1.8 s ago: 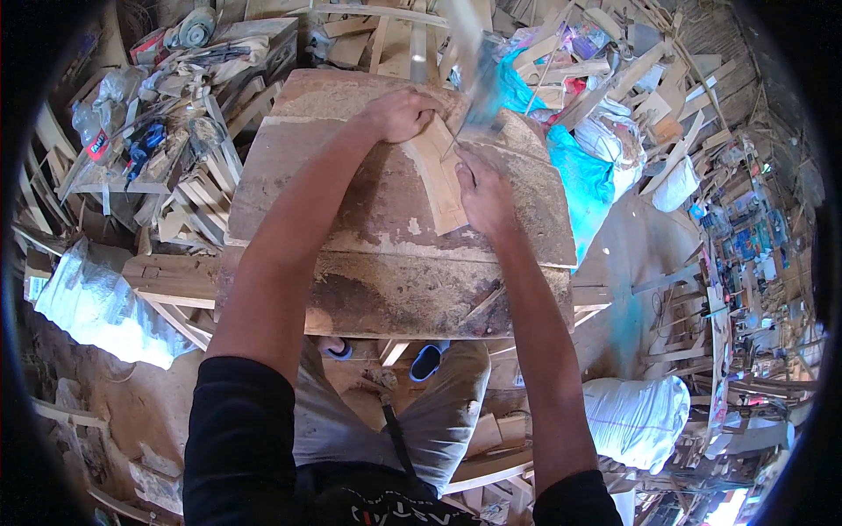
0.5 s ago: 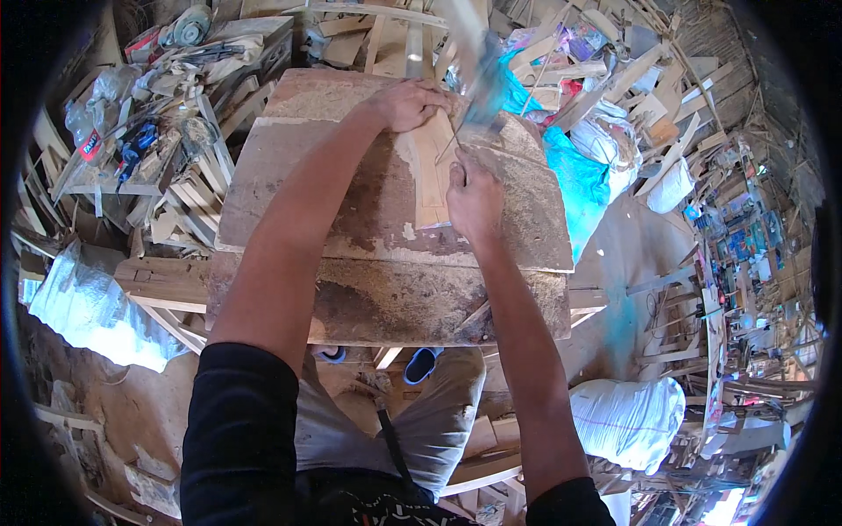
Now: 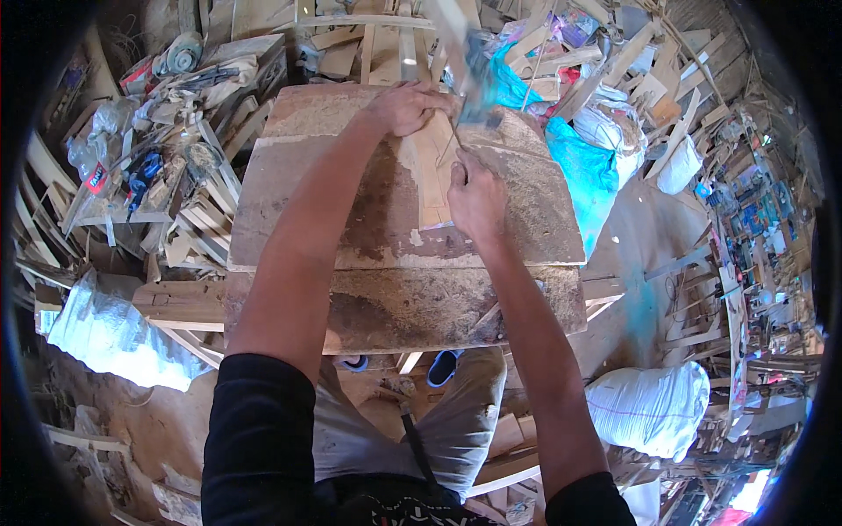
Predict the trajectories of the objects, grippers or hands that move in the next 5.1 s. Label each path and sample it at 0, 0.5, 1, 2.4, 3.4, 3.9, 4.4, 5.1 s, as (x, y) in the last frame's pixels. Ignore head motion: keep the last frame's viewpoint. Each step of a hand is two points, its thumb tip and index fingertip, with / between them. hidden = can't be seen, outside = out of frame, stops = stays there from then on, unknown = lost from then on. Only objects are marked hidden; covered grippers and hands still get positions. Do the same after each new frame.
wide wooden board: (434, 164) (431, 162) (433, 159) (431, 154) (432, 149) (432, 147) (431, 144) (435, 140)
left hand: (428, 111)/(444, 109) (429, 110)/(436, 101) (424, 138)/(411, 114) (422, 128)/(413, 108) (424, 126)/(415, 108) (420, 120)/(414, 103) (420, 120)/(413, 101) (427, 124)/(415, 103)
right hand: (459, 166)/(462, 152) (458, 161)/(460, 144) (459, 161)/(460, 146) (458, 157)/(461, 144) (458, 150)/(462, 138) stops

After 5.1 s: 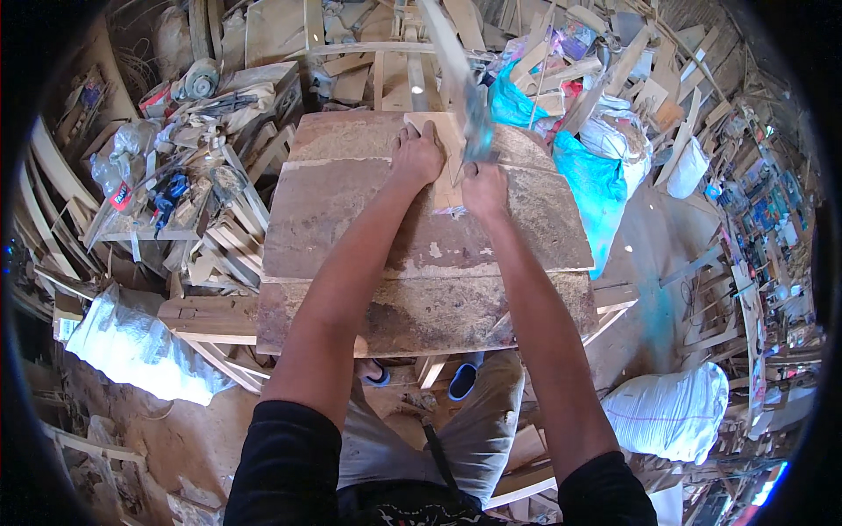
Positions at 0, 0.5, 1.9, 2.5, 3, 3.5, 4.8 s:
wide wooden board: (447, 160) (449, 158) (434, 167) (399, 178) (395, 187) (398, 186) (393, 181)
left hand: (438, 145)/(426, 127) (439, 140)/(428, 124) (448, 152)/(456, 143) (420, 172)/(414, 148) (421, 204)/(411, 163) (424, 202)/(414, 162) (423, 196)/(412, 157)

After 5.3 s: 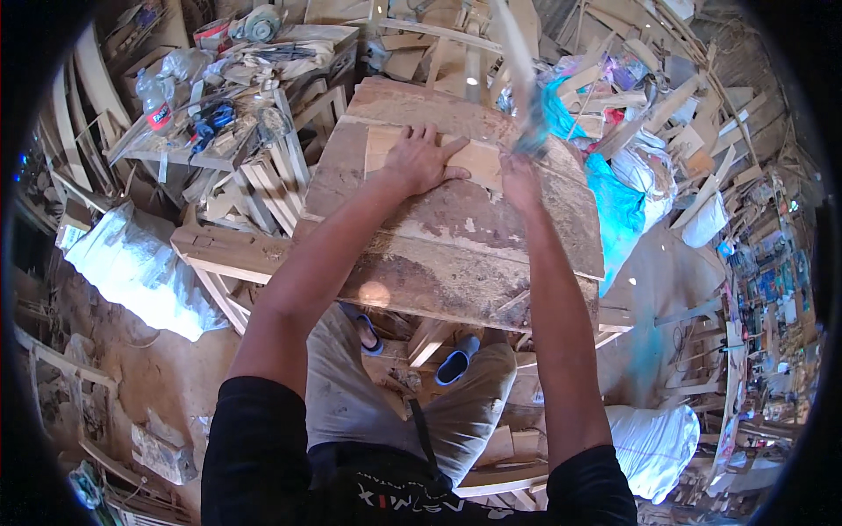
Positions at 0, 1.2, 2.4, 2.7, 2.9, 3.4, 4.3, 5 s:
wide wooden board: (437, 158) (440, 154) (402, 247) (395, 247) (391, 247) (385, 249) stops
narrow curved wooden piece: hidden hidden (431, 233) (414, 218) (411, 189) (407, 177) (412, 165) (415, 164)
left hand: (467, 174)/(462, 137) (462, 169)/(457, 133) (409, 216)/(405, 194) (389, 223)/(378, 197) (406, 207)/(400, 178) (395, 188)/(404, 163) (400, 169)/(411, 152) (402, 168)/(410, 150)
right hand: (501, 154)/(498, 145) (494, 151)/(492, 144) (421, 302)/(441, 277) (424, 297)/(433, 270) (424, 288)/(435, 267) (418, 150)/(425, 143) (423, 143)/(444, 129) unknown

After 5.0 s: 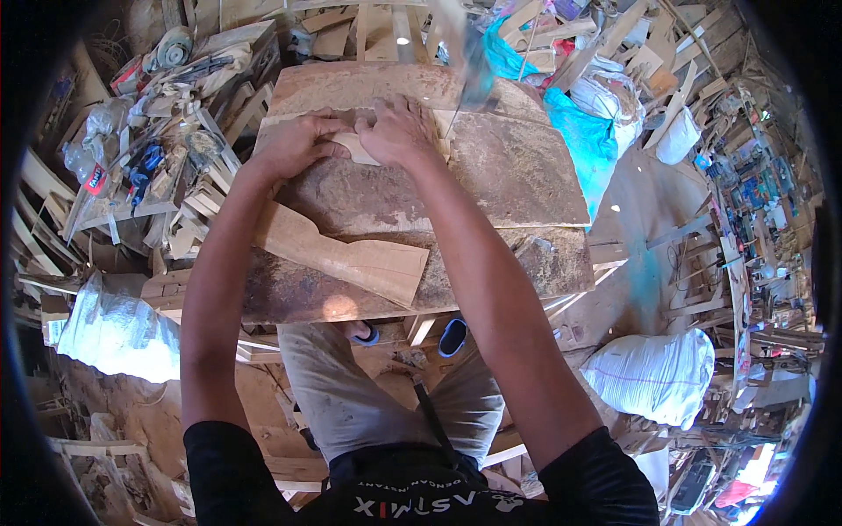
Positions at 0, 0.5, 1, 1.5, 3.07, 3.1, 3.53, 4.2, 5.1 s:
narrow curved wooden piece: (358, 147) (357, 146) (357, 143) (357, 144) (347, 144) (348, 144) (347, 142) (346, 137) (348, 129)

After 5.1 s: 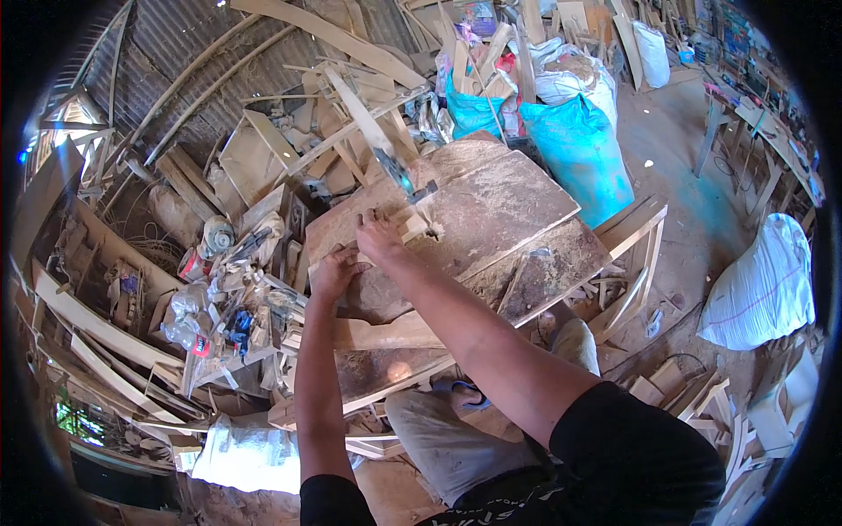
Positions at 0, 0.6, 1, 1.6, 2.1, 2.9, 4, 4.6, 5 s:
narrow curved wooden piece: (368, 249) (360, 278) (635, 312) (680, 432) (698, 425) (699, 419) (648, 459) (667, 443) (675, 437)
narrow curved wooden piece: hidden hidden (710, 394) (710, 394) (710, 394) (710, 394) (662, 445) (669, 434) (675, 430)
left hand: (368, 270)/(360, 250) (320, 292)/(321, 270) (330, 303)/(314, 276) unknown
right hand: (360, 233)/(363, 216) (388, 304)/(372, 257) (629, 356)/(641, 345) (668, 441)/(672, 441) (688, 422)/(693, 427) (693, 415)/(699, 426) (622, 461)/(635, 466) (648, 441)/(654, 451) (661, 426)/(670, 449)

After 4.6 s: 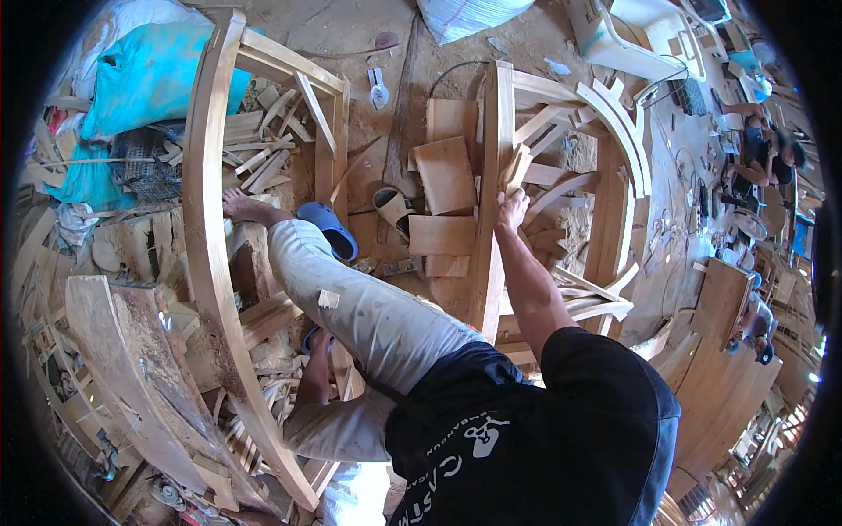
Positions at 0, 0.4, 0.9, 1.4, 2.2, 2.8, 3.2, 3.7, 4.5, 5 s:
wide wooden board: (217, 484) (217, 484) (213, 463) (210, 442) (198, 448) (181, 421) (177, 421) stops
right hand: (496, 190)/(516, 191) (493, 166)/(530, 173) (310, 187)/(309, 168) (164, 415)/(152, 413) (289, 479)/(230, 473) (241, 467)/(197, 457) (232, 463)/(188, 462) stops

